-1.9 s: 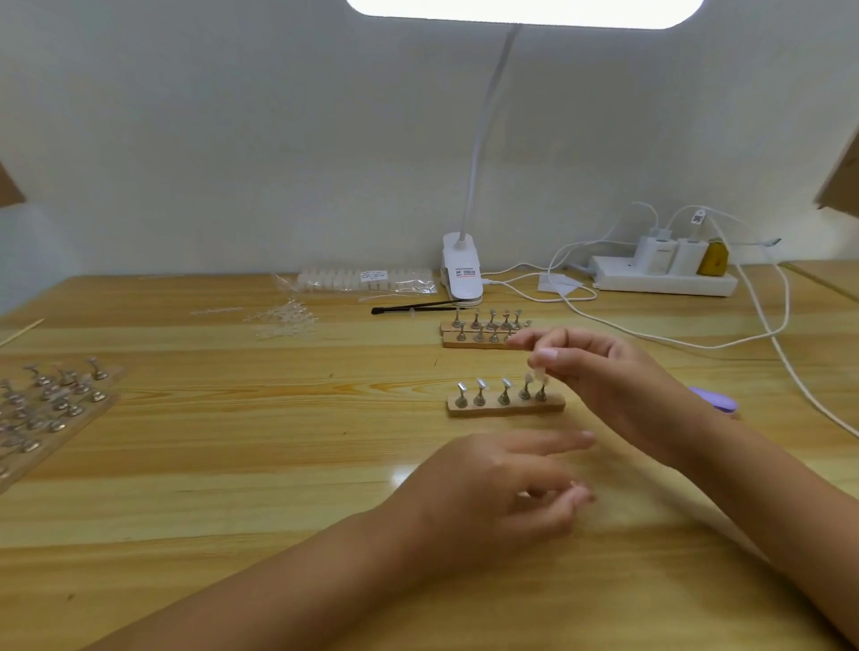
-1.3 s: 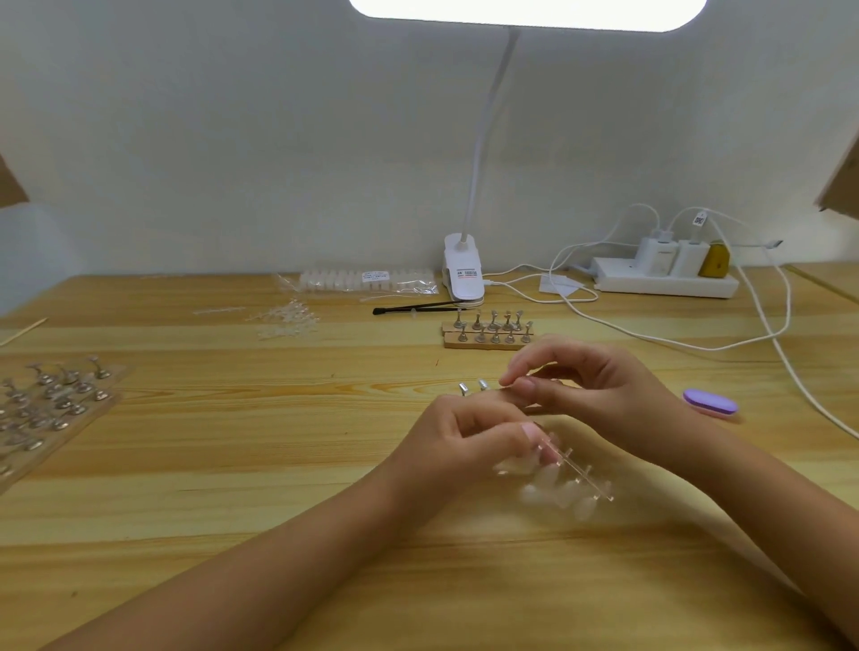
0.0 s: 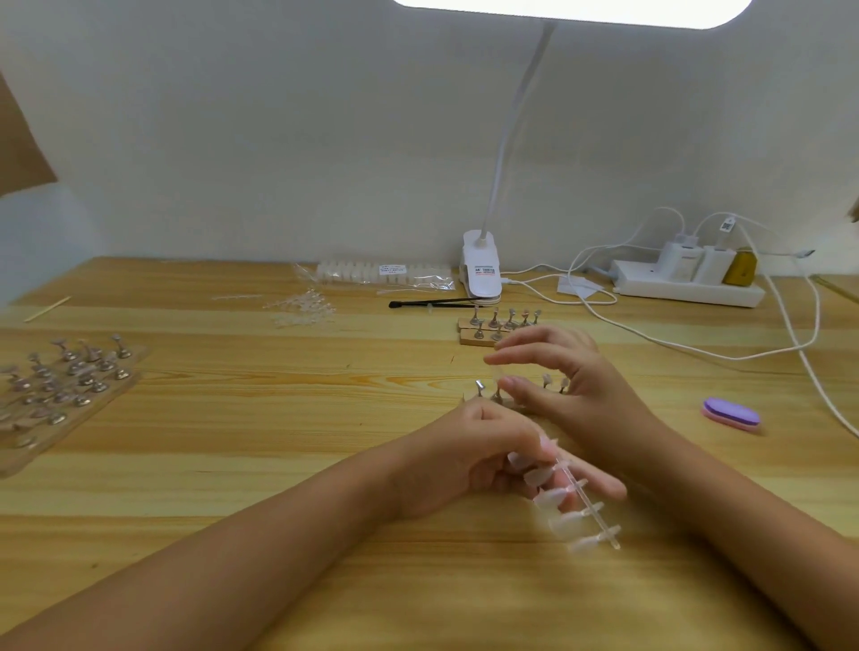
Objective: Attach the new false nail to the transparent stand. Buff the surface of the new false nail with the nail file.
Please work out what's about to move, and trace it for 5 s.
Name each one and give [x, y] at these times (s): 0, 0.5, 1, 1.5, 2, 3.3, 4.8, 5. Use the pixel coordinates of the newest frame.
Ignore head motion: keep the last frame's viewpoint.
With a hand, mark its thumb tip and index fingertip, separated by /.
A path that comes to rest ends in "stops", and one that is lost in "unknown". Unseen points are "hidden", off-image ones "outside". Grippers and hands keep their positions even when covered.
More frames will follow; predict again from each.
clear strip of false nails: [570, 499] [586, 539] [582, 530] [405, 361] hidden [417, 371] stops
wooden five-stand nail holder base: [517, 404] [517, 404] [517, 404] [517, 404] [522, 442] [540, 552] stops
pink and purple nail buffer: [732, 413] [732, 413] [732, 413] [732, 413] [732, 413] [730, 415] [577, 402] [557, 422]
metal nail stand with false nail: [564, 387] [564, 387] [564, 387] [564, 387] [574, 423] [549, 468] [552, 398] [548, 393]
metal nail stand with false nail: [545, 384] [545, 384] [545, 384] [545, 384] [554, 421] [539, 494] stops
single translucent false nail: hidden [480, 381] [480, 383] [477, 385] [480, 431] [549, 594] [563, 597] [563, 597]
left hand: [560, 455]/[526, 486] [561, 481]/[558, 521] [568, 468]/[595, 515] [392, 338]/[410, 344] [444, 331]/[464, 325] [543, 470]/[550, 467] [548, 408]/[552, 393] [550, 402]/[547, 387]
right hand: [499, 383]/[483, 361] [482, 389]/[469, 370] [478, 393]/[468, 367] [596, 374]/[597, 334] [572, 443]/[562, 421] [703, 428]/[684, 411] [584, 404]/[571, 373] [566, 424]/[559, 392]

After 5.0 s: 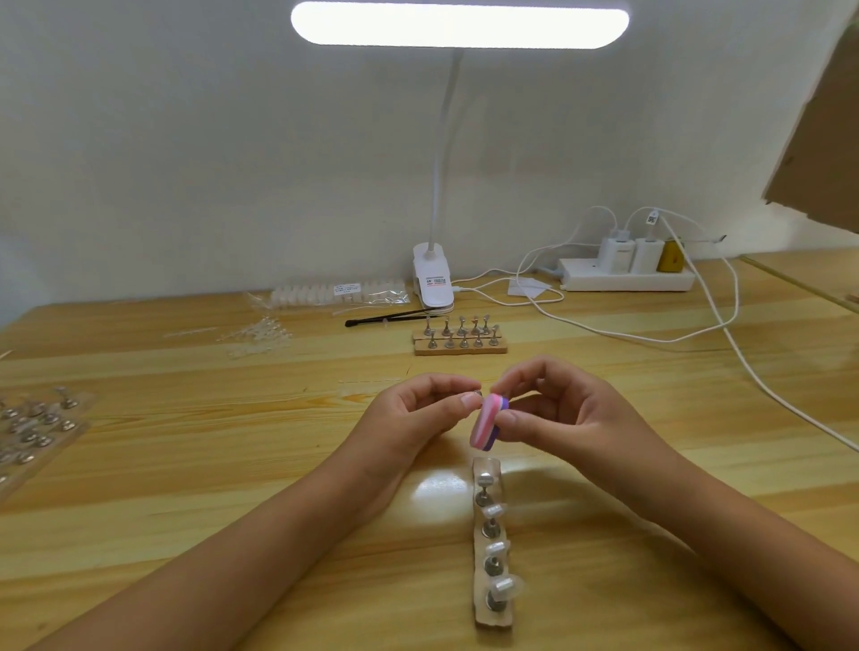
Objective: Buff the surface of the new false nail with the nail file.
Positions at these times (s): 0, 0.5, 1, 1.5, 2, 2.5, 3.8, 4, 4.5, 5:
pink and purple nail buffer: [489, 421] [495, 402] [489, 405] [482, 412] [481, 419] [481, 415] [496, 392] [485, 404] stops
right hand: [500, 423]/[495, 393] [506, 405]/[495, 376] [502, 413]/[495, 381] [495, 418]/[490, 386] [493, 417]/[483, 391] [494, 415]/[485, 388] [507, 397]/[502, 371] [497, 408]/[493, 380] stops

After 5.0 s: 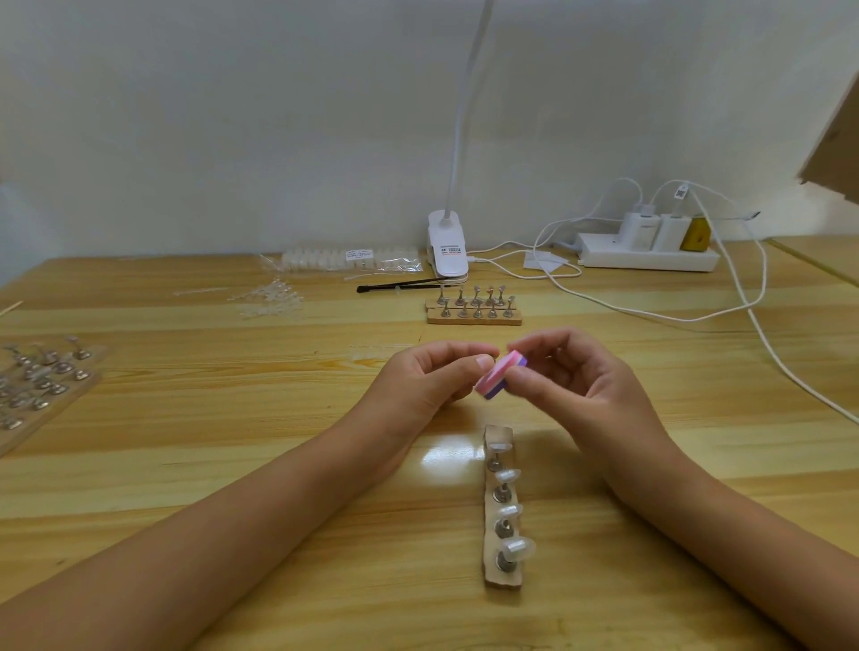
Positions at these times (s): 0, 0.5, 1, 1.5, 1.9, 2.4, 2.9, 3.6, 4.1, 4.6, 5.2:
pink and purple nail buffer: [499, 375] [502, 371] [502, 373] [491, 395] [489, 388] [494, 376] [507, 359] [577, 321] [572, 326] [571, 329] [561, 335]
metal nail stand with false nail: hidden hidden hidden hidden hidden hidden hidden [500, 409] [524, 426] stops
metal nail stand with false nail: [495, 458] [495, 458] [495, 458] [495, 458] [495, 458] [495, 458] [495, 458] [495, 458] [495, 458] [506, 455] [519, 446]
left hand: [492, 365]/[504, 355] [494, 364]/[507, 357] [492, 364]/[504, 354] [492, 363]/[503, 355] [491, 364]/[505, 354] [495, 363]/[505, 353] [495, 360]/[502, 348] [503, 393]/[501, 392] [489, 384]/[490, 382] [504, 458]/[493, 443] [522, 452]/[518, 447]
right hand: [512, 376]/[511, 351] [519, 373]/[524, 331] [516, 376]/[514, 353] [508, 384]/[501, 365] [507, 383]/[503, 357] [511, 375]/[510, 349] [522, 368]/[522, 344] [597, 309]/[592, 289] [591, 313]/[575, 300] [588, 316]/[574, 303] [576, 324]/[562, 309]

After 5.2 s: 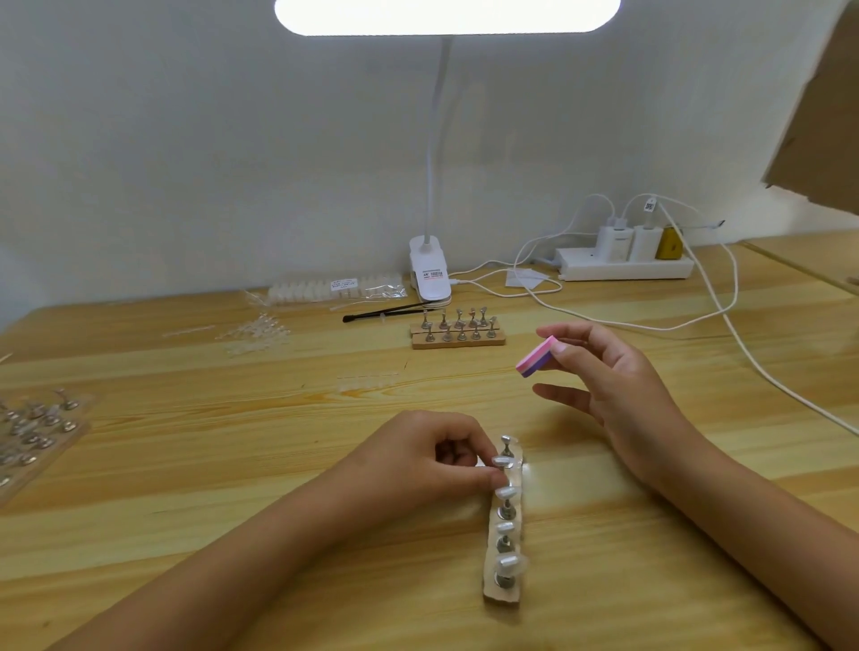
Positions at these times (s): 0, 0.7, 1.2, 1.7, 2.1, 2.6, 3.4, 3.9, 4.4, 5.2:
pink and purple nail buffer: [538, 356] [504, 371] [486, 392] [484, 397] [483, 402] [490, 392] [479, 411] [484, 392] [471, 414] [464, 424]
metal nail stand with false nail: [502, 471] [459, 388] [459, 391] stops
left hand: [506, 476]/[502, 471] [465, 400]/[461, 391] [472, 393]/[470, 377] [460, 390]/[475, 379] [462, 396]/[476, 380] [462, 396]/[477, 376] [465, 395]/[473, 371] [464, 390]/[477, 381] [461, 387]/[468, 382] [465, 391]/[458, 386]
right hand: [552, 344]/[537, 330] [528, 363]/[501, 343] [506, 392]/[484, 361] [503, 391]/[484, 372] [498, 394]/[481, 379] [507, 383]/[493, 370] [495, 398]/[483, 385] [502, 383]/[491, 369] [491, 403]/[478, 384] [481, 416]/[473, 397]

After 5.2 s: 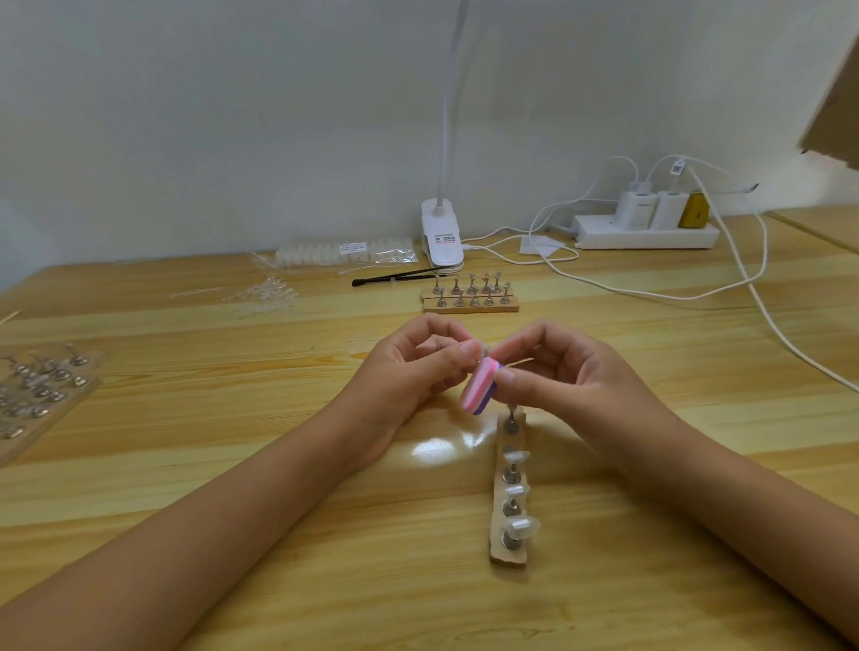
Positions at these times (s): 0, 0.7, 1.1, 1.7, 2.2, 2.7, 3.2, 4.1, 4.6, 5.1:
pink and purple nail buffer: [481, 385] [479, 377] [497, 350] [477, 380] [503, 353] [490, 368] [494, 362] [487, 368] [494, 357] [492, 355]
right hand: [498, 376]/[490, 359] [498, 371]/[485, 351] [518, 345]/[503, 325] [498, 375]/[483, 354] [526, 352]/[514, 337] [509, 362]/[505, 342] [510, 356]/[505, 337] [504, 361]/[498, 339] [510, 349]/[503, 333] [508, 350]/[502, 332]

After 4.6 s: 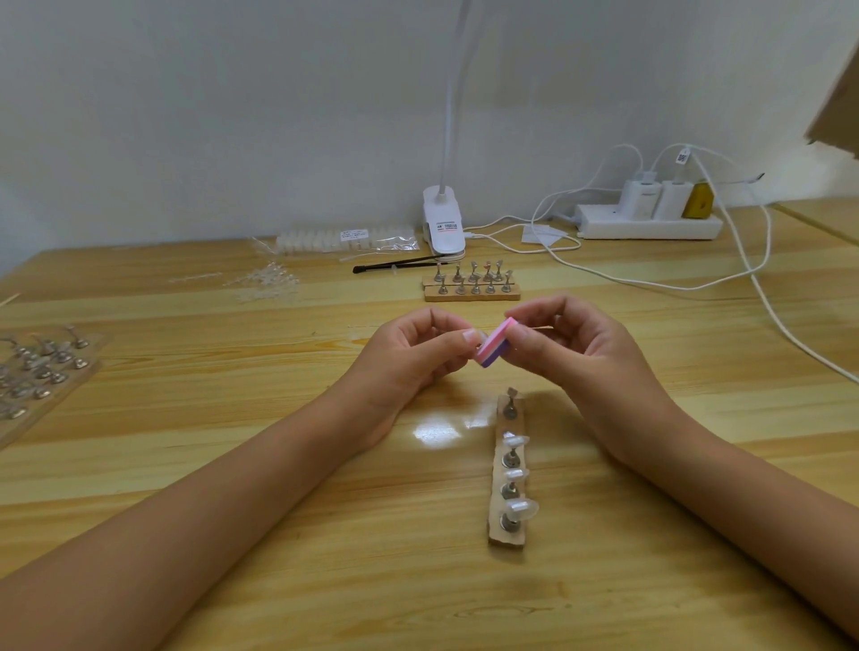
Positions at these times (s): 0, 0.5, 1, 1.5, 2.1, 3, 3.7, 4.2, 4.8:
pink and purple nail buffer: [495, 342] [493, 341] [496, 337] [496, 337] [498, 354] [529, 305] [494, 350] [516, 318] [536, 307]
left hand: [485, 339]/[480, 336] [487, 340]/[479, 337] [482, 337]/[480, 336] [484, 338]/[480, 336] [488, 342]/[483, 337] [491, 339]/[481, 338] [480, 340]/[473, 334] [486, 342]/[479, 337] [471, 325]/[475, 323]
right hand: [511, 335]/[505, 319] [510, 335]/[504, 318] [513, 333]/[508, 316] [511, 331]/[506, 315] [516, 341]/[506, 327] [552, 299]/[553, 287] [514, 339]/[496, 321] [535, 309]/[522, 293] [561, 299]/[552, 284]

